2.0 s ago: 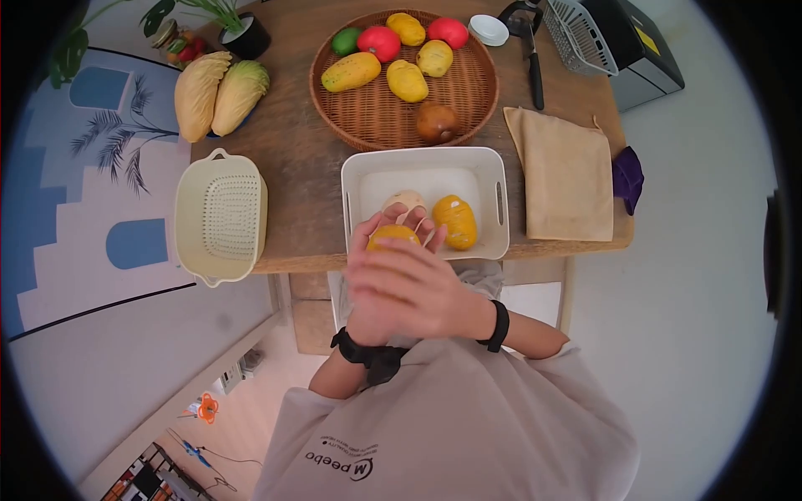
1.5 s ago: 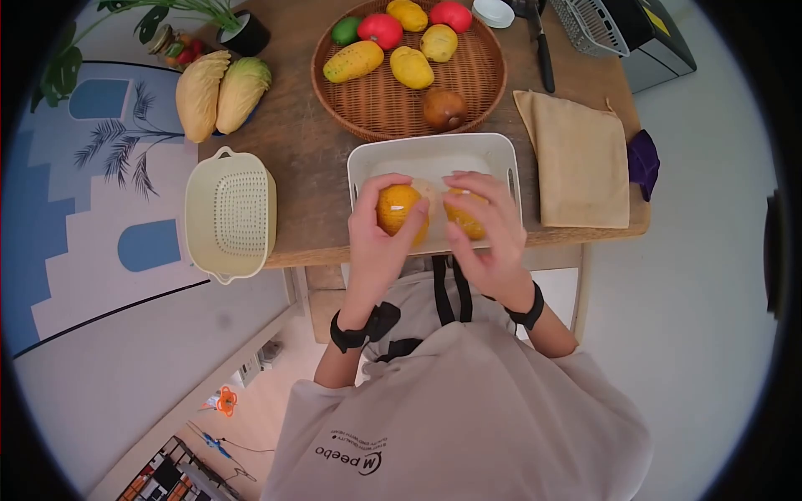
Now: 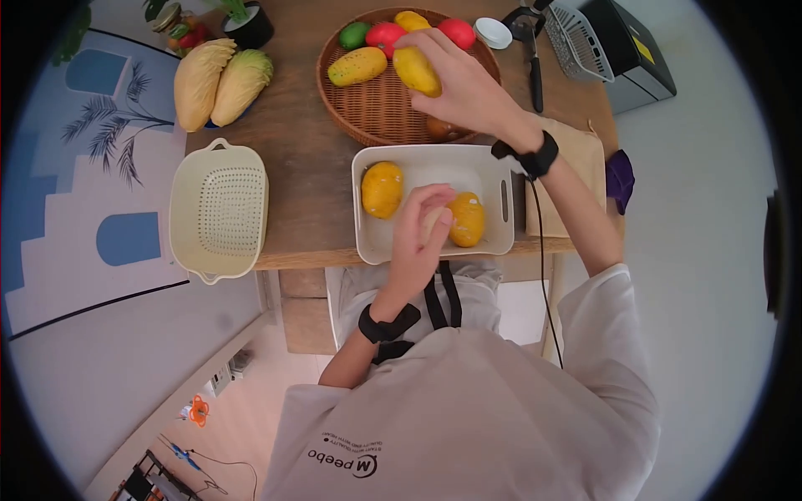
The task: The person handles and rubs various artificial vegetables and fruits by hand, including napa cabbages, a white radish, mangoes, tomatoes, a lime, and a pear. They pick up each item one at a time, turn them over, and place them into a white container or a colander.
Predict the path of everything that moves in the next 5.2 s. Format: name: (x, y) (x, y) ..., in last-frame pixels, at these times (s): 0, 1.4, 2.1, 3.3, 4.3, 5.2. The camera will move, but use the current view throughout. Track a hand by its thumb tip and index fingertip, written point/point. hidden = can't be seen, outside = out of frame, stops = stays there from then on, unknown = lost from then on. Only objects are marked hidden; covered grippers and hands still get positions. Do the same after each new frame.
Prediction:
yellow potato: (416, 70) (444, 226) (422, 248) (435, 232) (419, 233) (421, 232)
left hand: (450, 218)/(448, 186) (422, 196)/(441, 196) (417, 208)/(433, 214) (430, 196)/(440, 210) (401, 211)/(420, 198) (382, 197)/(427, 183)
right hand: (420, 97)/(403, 49) (436, 226)/(446, 203) (405, 250)/(409, 237) (415, 229)/(419, 215) (417, 224)/(413, 207) (406, 222)/(410, 204)

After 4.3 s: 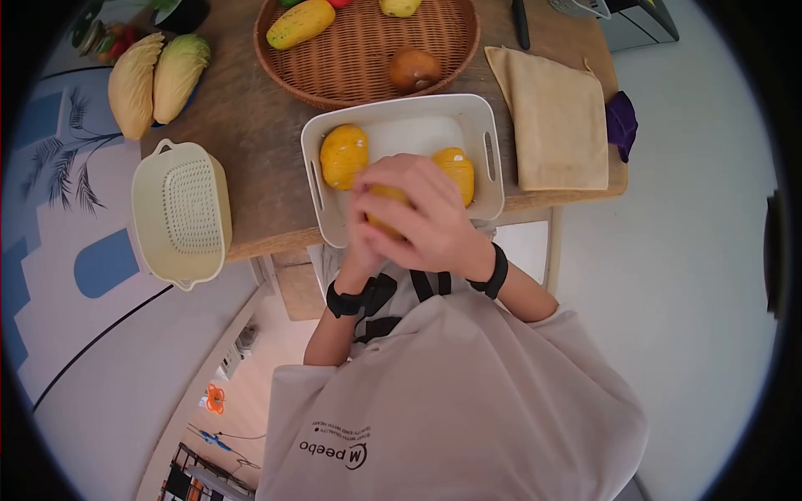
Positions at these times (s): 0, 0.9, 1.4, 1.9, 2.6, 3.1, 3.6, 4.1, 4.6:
yellow potato: (387, 212) (388, 212) (398, 215) (407, 217) (383, 207) (378, 224) (386, 222) (421, 226) (414, 222)
left hand: (363, 188)/(388, 164) (338, 175)/(393, 148) (344, 170)/(404, 169) (354, 179)/(399, 191) (338, 183)/(384, 172) (342, 186)/(392, 156) (351, 183)/(394, 147) (370, 198)/(411, 164) (368, 186)/(428, 150)
right hand: (380, 206)/(372, 188) (367, 206)/(367, 185) (380, 203)/(382, 185) (394, 211)/(394, 184) (378, 247)/(375, 238) (382, 245)/(378, 226) (384, 234)/(373, 212) (418, 232)/(403, 179) (441, 250)/(423, 188)

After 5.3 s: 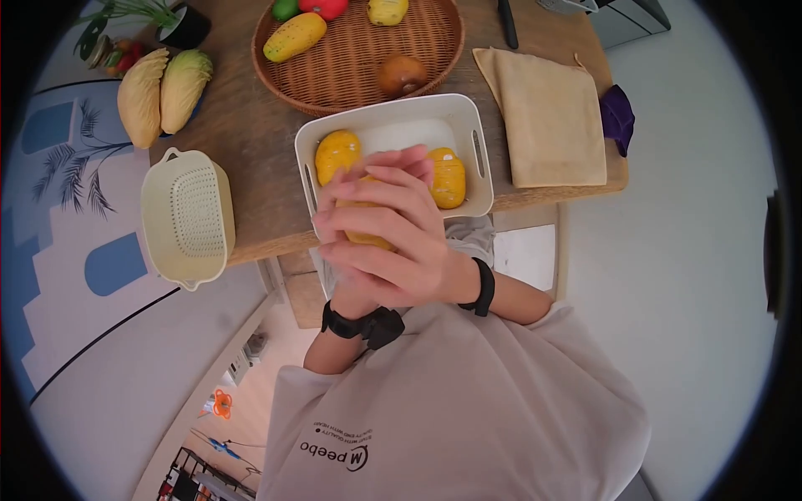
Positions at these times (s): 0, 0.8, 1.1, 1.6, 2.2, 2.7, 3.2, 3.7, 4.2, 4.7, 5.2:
yellow potato: (370, 220) (395, 223) (390, 232) (386, 240) (422, 217) (392, 229) (388, 220) (383, 213) (369, 236) (371, 228) (389, 217)
left hand: (331, 203)/(388, 151) (352, 199)/(390, 157) (342, 189)/(381, 146) (318, 210)/(350, 176) (356, 220)/(398, 171) (341, 221)/(377, 187) (330, 187)/(360, 176) (331, 197)/(364, 167) (352, 219)/(387, 177) (362, 211)/(381, 173) (349, 198)/(376, 174)
right hand: (362, 221)/(350, 199) (384, 215)/(374, 207) (386, 233)/(379, 216) (370, 252)/(363, 218) (432, 173)/(413, 155) (379, 228)/(366, 218) (340, 265)/(332, 250) (364, 214)/(360, 203) (355, 245)/(346, 229) (355, 233)/(350, 219) (363, 229)/(363, 214)

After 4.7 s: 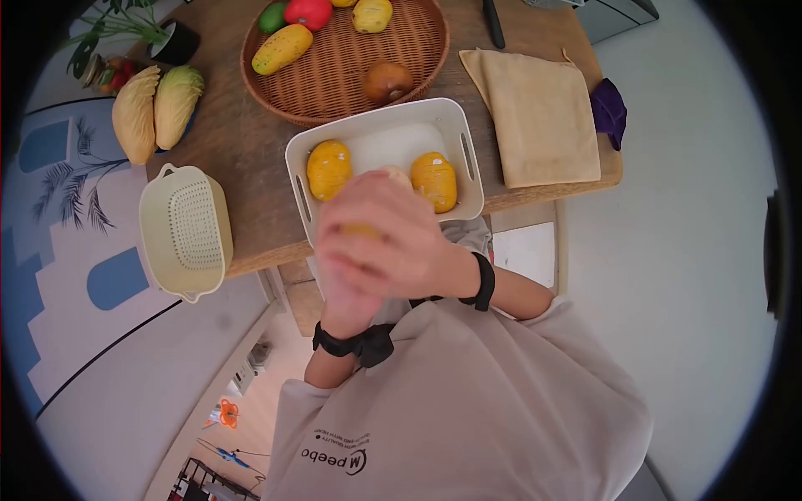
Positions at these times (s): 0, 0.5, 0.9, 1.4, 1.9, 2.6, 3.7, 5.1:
yellow potato: (358, 237) (376, 225) (371, 246) (372, 242) (360, 229) (362, 240) (365, 226) (368, 216)
left hand: (349, 221)/(367, 183) (336, 208)/(362, 183) (342, 218)/(367, 191) (331, 201)/(360, 191) (328, 196)/(351, 196) (328, 223)/(348, 193) (332, 212)/(354, 193) (325, 221)/(351, 190)
right hand: (343, 243)/(336, 230) (351, 239)/(350, 224) (348, 254)/(347, 237) (346, 259)/(346, 245) (339, 286)/(329, 278) (339, 252)/(333, 235) (331, 246)/(329, 241) (343, 222)/(346, 202)

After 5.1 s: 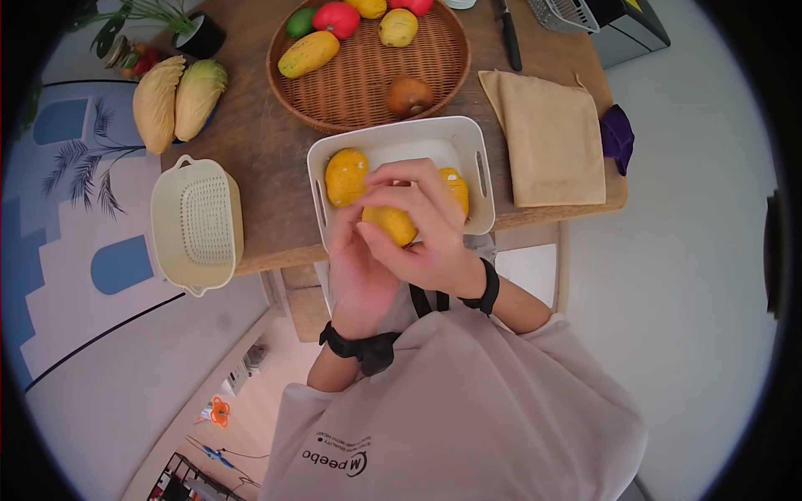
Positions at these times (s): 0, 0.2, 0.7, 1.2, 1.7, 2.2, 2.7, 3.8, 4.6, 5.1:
yellow potato: (390, 223) (388, 246) (389, 231) (375, 233) (395, 262) (376, 252) (392, 238) (386, 240) (381, 214) (371, 207)
left hand: (347, 225)/(374, 197) (353, 220)/(378, 194) (355, 211)/(382, 201) (338, 211)/(362, 193) (365, 227)/(389, 212) (348, 232)/(374, 207) (351, 219)/(378, 197) (348, 214)/(375, 195) (395, 214)/(380, 182) (386, 214)/(382, 191)
right hand: (365, 227)/(372, 208) (364, 250)/(363, 239) (358, 279)/(356, 272) (364, 235)/(360, 226) (377, 252)/(371, 242) (369, 252)/(359, 240) (367, 252)/(361, 238) (375, 236)/(365, 209) (464, 145)/(449, 132) (411, 63)/(406, 42)

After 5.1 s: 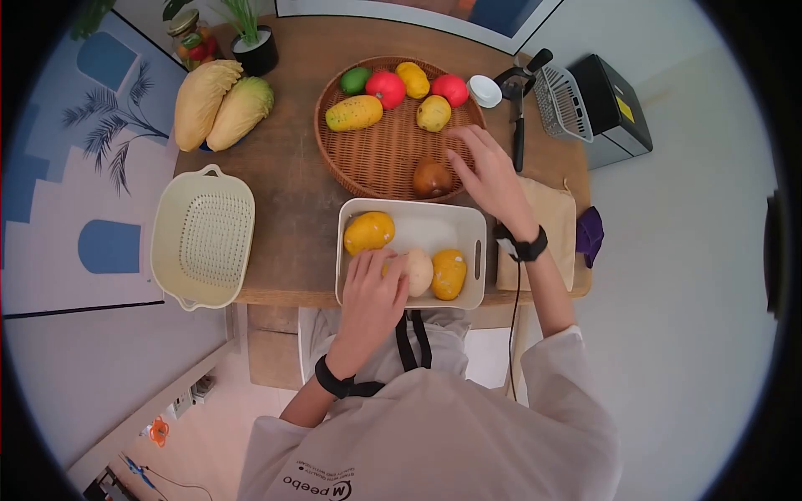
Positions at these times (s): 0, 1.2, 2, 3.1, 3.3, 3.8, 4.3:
yellow pear: (434, 114) (434, 114) (488, 306) (420, 338) (438, 336) (415, 334) (402, 350)
left hand: (400, 278)/(402, 258) (265, 315)/(256, 289) (409, 341)/(429, 317) (404, 312)/(429, 296) (425, 316)/(445, 295) (399, 307)/(417, 292) (382, 325)/(400, 305)
right hand: (453, 156)/(453, 137) (435, 154)/(446, 116) (470, 343)/(515, 296) (430, 337)/(428, 332) (460, 325)/(456, 323) (427, 325)/(424, 322) (400, 339)/(396, 337)

